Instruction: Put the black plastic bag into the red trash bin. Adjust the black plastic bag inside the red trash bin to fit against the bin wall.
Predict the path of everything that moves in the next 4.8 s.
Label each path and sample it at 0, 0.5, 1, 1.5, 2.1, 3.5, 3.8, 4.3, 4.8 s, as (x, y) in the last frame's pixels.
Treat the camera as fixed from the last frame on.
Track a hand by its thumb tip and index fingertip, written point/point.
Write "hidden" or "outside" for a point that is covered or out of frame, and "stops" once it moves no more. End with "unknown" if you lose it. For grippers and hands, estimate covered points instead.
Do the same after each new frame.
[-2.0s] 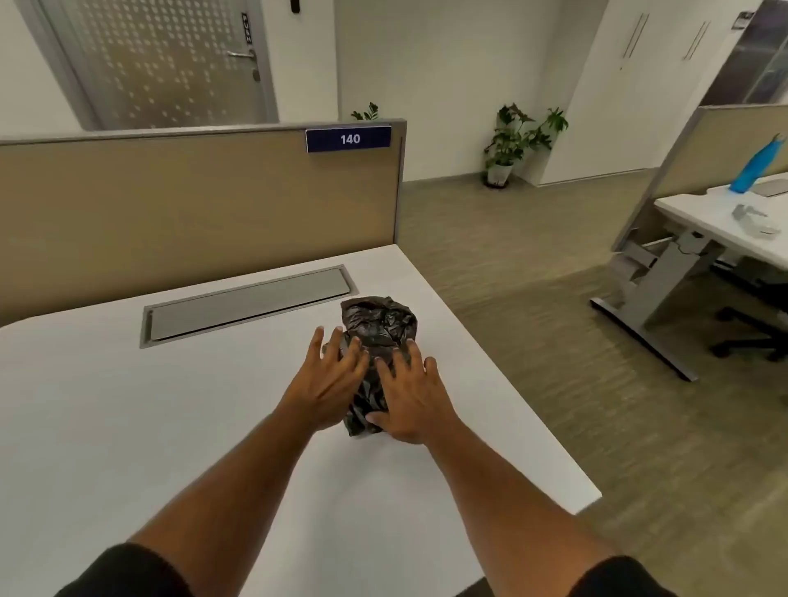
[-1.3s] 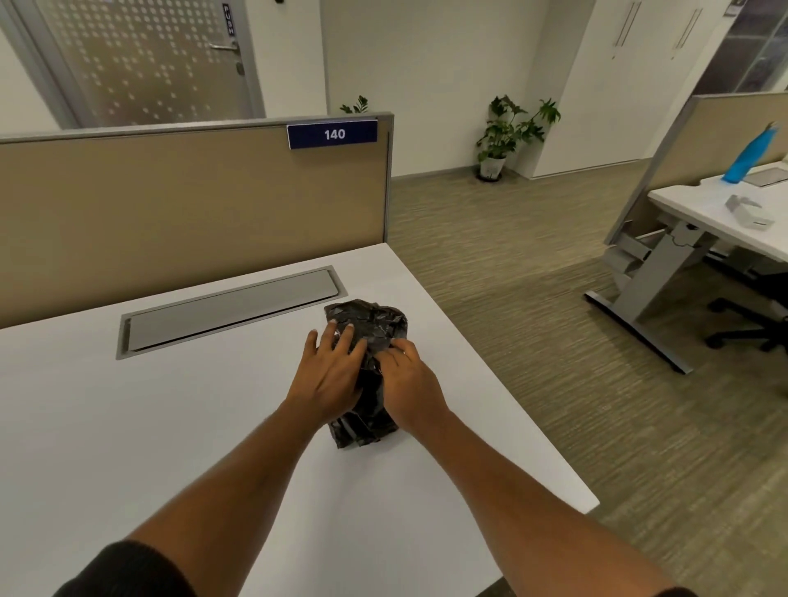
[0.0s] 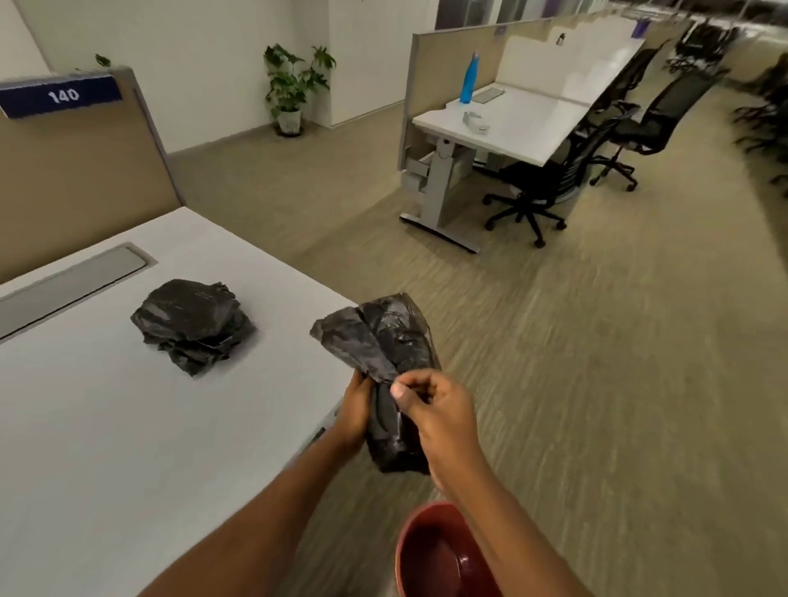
black plastic bag: (387, 375) (469, 484) (521, 511) (513, 541) (501, 572) outside outside (463, 591) (459, 566)
right hand: (390, 387)/(392, 378) (499, 473)/(522, 455) (546, 494)/(563, 511) (510, 530)/(506, 536) (556, 568)/(553, 577) outside (474, 574)/(500, 538) (489, 550)/(492, 545) (491, 502)/(496, 515)

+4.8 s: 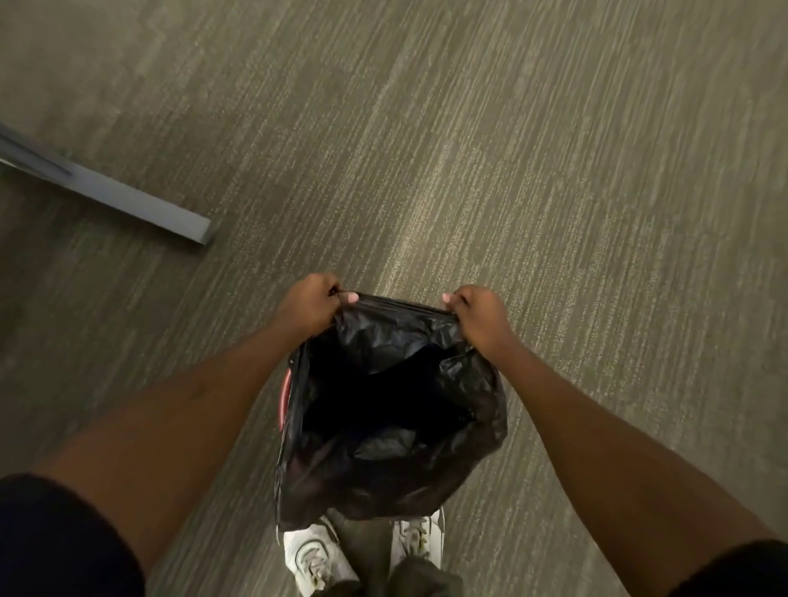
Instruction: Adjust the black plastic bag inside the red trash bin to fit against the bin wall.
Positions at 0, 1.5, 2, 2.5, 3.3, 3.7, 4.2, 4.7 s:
left hand: (353, 296)/(335, 305) (290, 406)/(295, 409) (270, 414)/(278, 421) (300, 482)/(299, 466) (283, 443)/(285, 426) (309, 387)/(285, 377) (272, 362)/(278, 368) (269, 352)/(272, 374)
right hand: (444, 293)/(453, 313) (485, 425)/(474, 428) (496, 448)/(473, 456) (429, 520)/(437, 501) (425, 497)/(425, 491) (486, 418)/(479, 417) (486, 416)/(481, 422) (495, 409)/(491, 406)

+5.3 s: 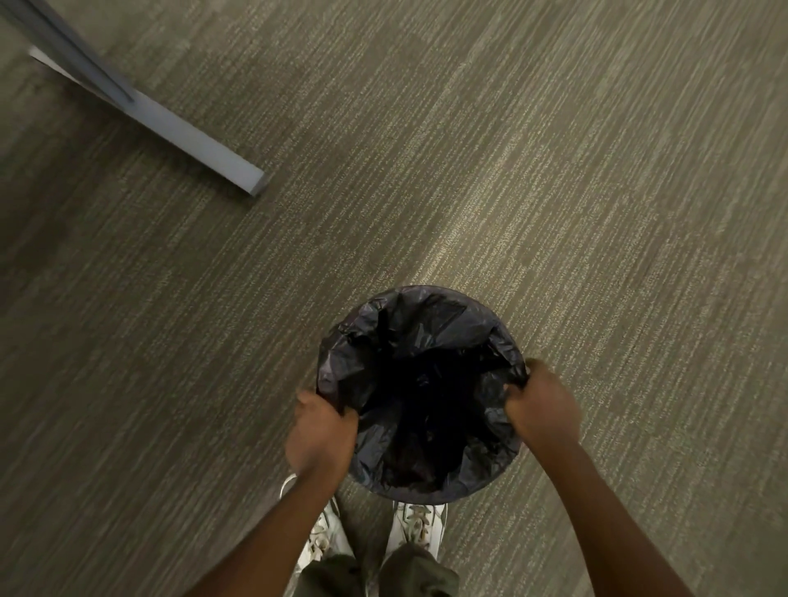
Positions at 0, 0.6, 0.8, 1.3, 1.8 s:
black plastic bag: (422, 394) (357, 362) (290, 336) (169, 315) (158, 304)
red trash bin: (422, 395) (358, 364) (290, 338) (170, 316) (159, 305)
left hand: (347, 407)/(315, 405) (270, 400)/(257, 395) (210, 389)/(181, 383) (99, 390)/(68, 389) (93, 362)/(73, 376)
right hand: (512, 390)/(524, 372) (454, 341)/(454, 331) (378, 301)/(381, 291) (233, 252)/(235, 248) (226, 242)/(232, 239)

